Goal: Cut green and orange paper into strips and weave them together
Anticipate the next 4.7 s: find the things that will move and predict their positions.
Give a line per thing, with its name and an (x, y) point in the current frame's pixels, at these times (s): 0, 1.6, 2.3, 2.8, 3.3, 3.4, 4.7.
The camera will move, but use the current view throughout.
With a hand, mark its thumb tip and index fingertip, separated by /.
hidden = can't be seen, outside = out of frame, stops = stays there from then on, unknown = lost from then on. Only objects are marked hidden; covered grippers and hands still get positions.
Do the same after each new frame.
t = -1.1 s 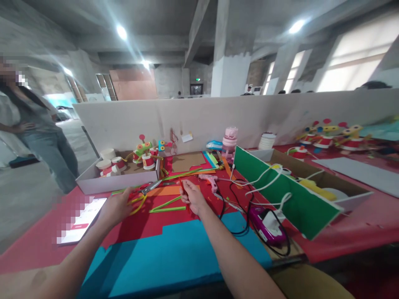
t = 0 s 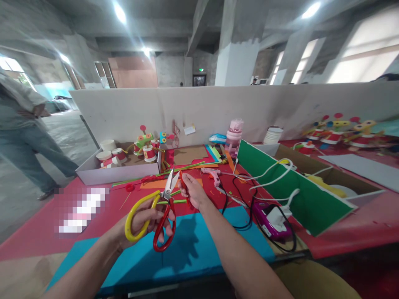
scissors with red and yellow handles: (161, 203) hidden (130, 198) stops
orange paper strip: (185, 188) (190, 193) (179, 189) (154, 173) (141, 170) (144, 170) (187, 215)
orange paper strip: hidden hidden (185, 191) (183, 180) (168, 180) stops
right hand: (182, 175)/(181, 180) (186, 174)/(186, 178) (184, 176)/(187, 176) (183, 174)/(186, 182) (184, 172)/(188, 167) (166, 175)/(167, 172) (216, 170)/(212, 176)

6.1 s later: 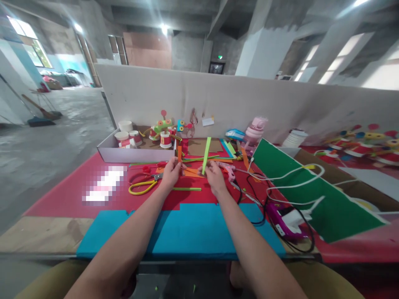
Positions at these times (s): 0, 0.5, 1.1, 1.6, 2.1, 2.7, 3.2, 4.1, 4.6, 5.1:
orange paper strip: (180, 155) (178, 159) (182, 162) (178, 163) (184, 166) (178, 163) (177, 169) (182, 177) stops
light green paper strip: (206, 155) (187, 165) (205, 168) (194, 175) (198, 177) (211, 167) (210, 167) (214, 168) (202, 173) (201, 173)
left hand: (184, 162)/(181, 163) (191, 165)/(187, 171) (197, 173)/(190, 176) (189, 175)/(187, 180) (191, 178)/(190, 184) (193, 166)/(191, 172) (189, 168)/(190, 170) (189, 170)/(185, 175) (185, 173)/(185, 177) (190, 175)/(186, 177)
right hand: (204, 166)/(204, 166) (189, 173)/(190, 177) (203, 162)/(203, 163) (197, 175)/(188, 171) (195, 178)/(193, 183) (199, 169)/(197, 169) (199, 170)/(199, 172) (197, 172)/(199, 173) (195, 173)/(196, 176) (193, 178)/(198, 179)

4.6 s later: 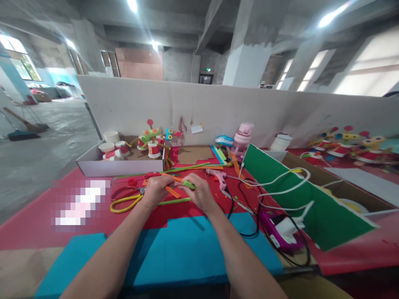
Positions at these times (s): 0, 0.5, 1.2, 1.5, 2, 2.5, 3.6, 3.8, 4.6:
orange paper strip: (171, 190) (171, 187) (144, 189) (144, 188) (171, 180) (173, 187) (166, 173) (161, 170) (163, 169)
light green paper strip: (189, 184) (188, 183) (194, 184) (194, 183) (196, 184) (191, 191) (201, 182) (197, 181) (185, 179)
left hand: (173, 185)/(172, 189) (177, 186)/(173, 188) (129, 200)/(160, 214) (131, 199)/(162, 212) (179, 187)/(175, 205) (180, 191)/(180, 208) (178, 180)/(182, 186) (174, 177)/(178, 176) (168, 169)/(174, 176)
right hand: (180, 185)/(182, 187) (179, 190)/(185, 191) (178, 205)/(180, 203) (178, 200)/(179, 201) (183, 184)/(177, 184) (181, 191)/(174, 195) (188, 177)/(185, 177) (185, 179)/(184, 183) (186, 179)/(182, 186)

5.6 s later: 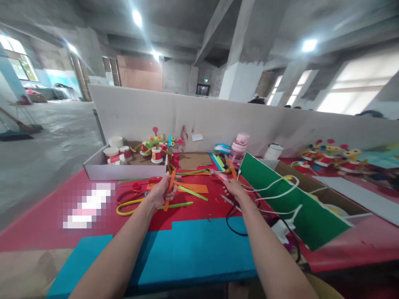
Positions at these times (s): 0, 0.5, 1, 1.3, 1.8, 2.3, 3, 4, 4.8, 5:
orange paper strip: (170, 189) (167, 194) (168, 194) (169, 195) (169, 195) (169, 195) (169, 197) (170, 191) (173, 197) (174, 196)
light green paper strip: (193, 193) (193, 193) (193, 193) (193, 193) (193, 193) (193, 193) (193, 193) (189, 186) (195, 179) (196, 177)
pink hot glue gun: (223, 177) (219, 171) (198, 176) (195, 179) (192, 178) (193, 177) (215, 174) (218, 178) stops
left hand: (171, 172)/(180, 178) (176, 176)/(177, 181) (177, 180)/(177, 184) (178, 181)/(178, 185) (179, 181)/(179, 185) (179, 181)/(179, 185) (178, 182)/(180, 185) (177, 175)/(177, 178) (181, 180)/(180, 183) (181, 180)/(180, 184)
right hand: (221, 181)/(221, 181) (220, 172)/(217, 174) (201, 184)/(201, 177) (198, 187)/(198, 176) (197, 187)/(195, 177) (197, 187)/(196, 179) (213, 179)/(211, 182) (193, 189)/(193, 190) (194, 181)/(190, 182) (197, 179)/(192, 180)

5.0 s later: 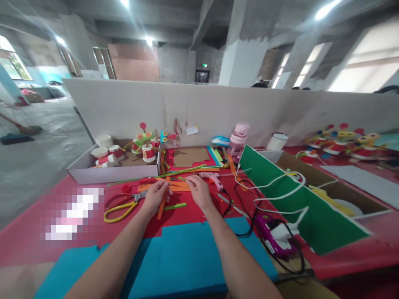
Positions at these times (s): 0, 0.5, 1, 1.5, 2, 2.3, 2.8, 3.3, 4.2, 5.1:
orange paper strip: (163, 200) (165, 203) (167, 206) (168, 205) (169, 206) (167, 207) (169, 207) (170, 207) (177, 203) (186, 203)
light green paper strip: (185, 179) (178, 183) (179, 184) (179, 184) (179, 185) (178, 184) (178, 185) (174, 185) (185, 174) (185, 174)
left hand: (170, 182)/(170, 185) (174, 184)/(173, 189) (177, 186)/(176, 191) (178, 186)/(176, 190) (179, 187)/(178, 192) (179, 188)/(178, 192) (180, 188)/(179, 192) (177, 187)/(175, 190) (169, 181)/(166, 185) (173, 185)/(171, 188)
right hand: (188, 180)/(184, 181) (181, 182)/(180, 186) (181, 182)/(181, 187) (179, 183)/(183, 187) (179, 184)/(183, 187) (179, 184)/(179, 185) (180, 184)/(179, 185) (177, 187)/(177, 189) (176, 183)/(175, 184) (178, 184)/(178, 185)

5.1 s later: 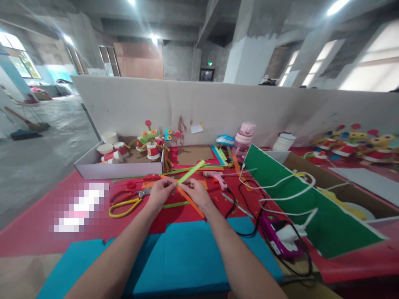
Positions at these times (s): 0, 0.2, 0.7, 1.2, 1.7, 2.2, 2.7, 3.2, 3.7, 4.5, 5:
orange paper strip: (190, 201) (182, 182) (198, 184) (195, 181) (197, 181) (195, 179) (192, 175) (196, 181) (165, 192) (168, 185) (167, 184)
light green paper strip: (191, 172) (167, 157) (179, 164) (174, 167) (177, 166) (174, 165) (170, 163) (176, 166) (178, 166) (184, 167) (184, 168)
left hand: (178, 182)/(175, 185) (166, 175)/(163, 177) (179, 181)/(177, 183) (179, 182)/(176, 184) (181, 184)/(178, 187) (178, 183)/(176, 187) (176, 181)/(174, 184) (180, 184)/(177, 187) (180, 187)/(179, 188) (179, 183)/(178, 185) (180, 184)/(178, 186)
right hand: (183, 182)/(183, 183) (211, 171)/(207, 172) (181, 181)/(180, 187) (179, 183)/(179, 188) (180, 182)/(180, 185) (188, 177)/(187, 183) (202, 173)/(202, 177) (181, 184)/(183, 185) stops

